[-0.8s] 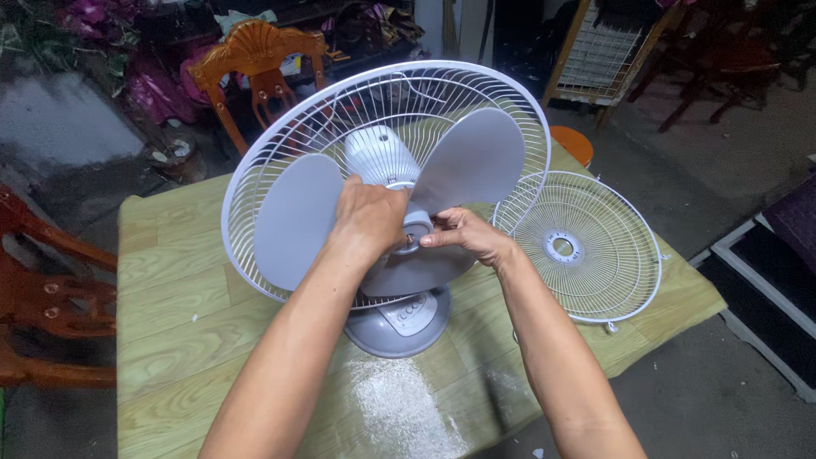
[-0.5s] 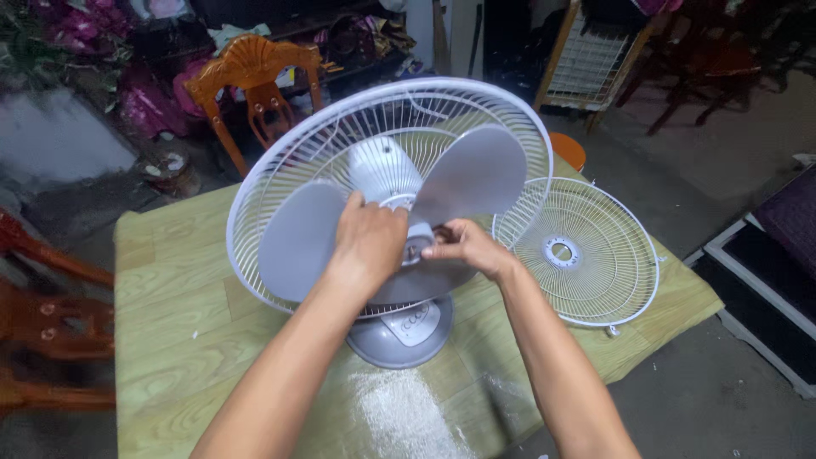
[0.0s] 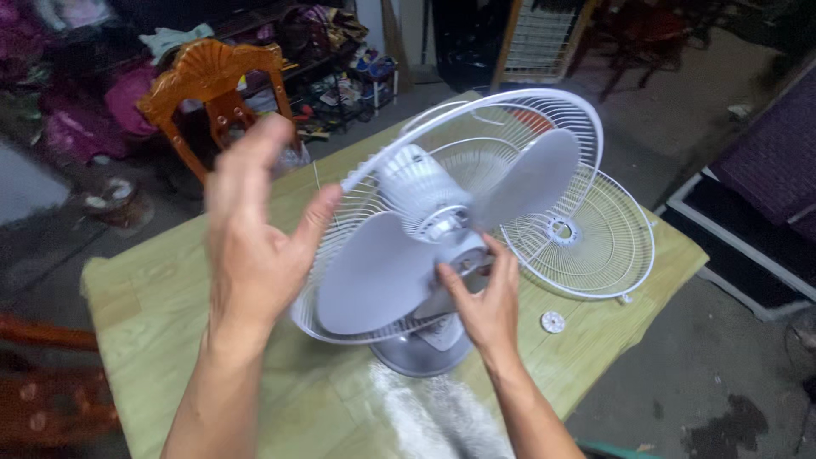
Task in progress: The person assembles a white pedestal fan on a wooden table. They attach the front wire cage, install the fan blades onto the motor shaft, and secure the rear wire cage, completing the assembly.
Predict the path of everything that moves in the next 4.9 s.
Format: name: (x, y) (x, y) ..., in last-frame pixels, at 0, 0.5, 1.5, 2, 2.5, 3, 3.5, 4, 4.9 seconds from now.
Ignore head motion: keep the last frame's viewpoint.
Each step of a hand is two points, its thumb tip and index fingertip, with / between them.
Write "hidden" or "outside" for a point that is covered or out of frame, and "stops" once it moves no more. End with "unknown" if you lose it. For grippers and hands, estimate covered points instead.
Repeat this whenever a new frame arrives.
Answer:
gray three-blade fan propeller: (462, 259) (508, 259) (523, 278) (571, 281) (550, 268) (554, 266) (485, 252) (455, 246) (449, 241)
left hand: (343, 194)/(295, 131) (379, 345)/(366, 236) (382, 385)/(360, 234) (390, 397)/(351, 240) (381, 414)/(355, 242) (377, 382)/(372, 231) (341, 327)/(356, 237) (379, 290)/(382, 278) (494, 294)/(491, 261)
right hand: (441, 272)/(484, 240) (484, 297)/(518, 246) (508, 292)/(532, 251) (548, 285)/(573, 277) (555, 278)/(572, 248) (539, 288)/(549, 258) (491, 262)/(506, 253) (455, 254)/(474, 220) (521, 254)/(510, 242)

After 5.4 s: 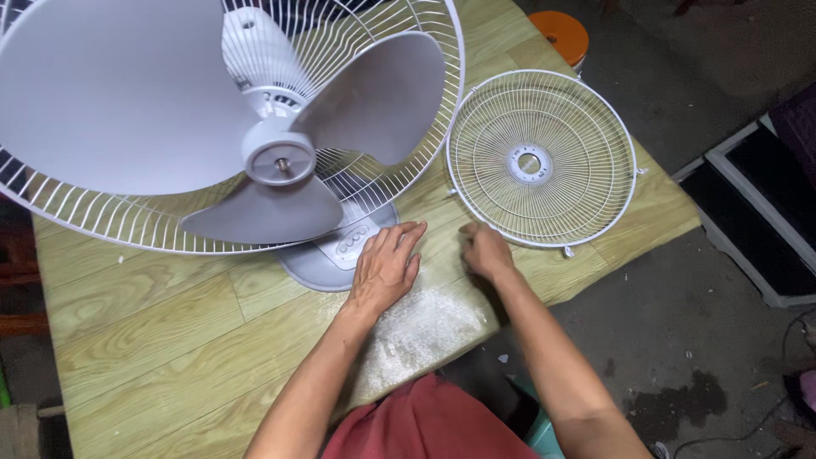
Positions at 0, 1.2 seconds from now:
gray three-blade fan propeller: (278, 156) (296, 161)
left hand: (416, 259)/(423, 225) (256, 214)/(232, 191)
right hand: (467, 243)/(461, 230) (339, 202)/(354, 171)

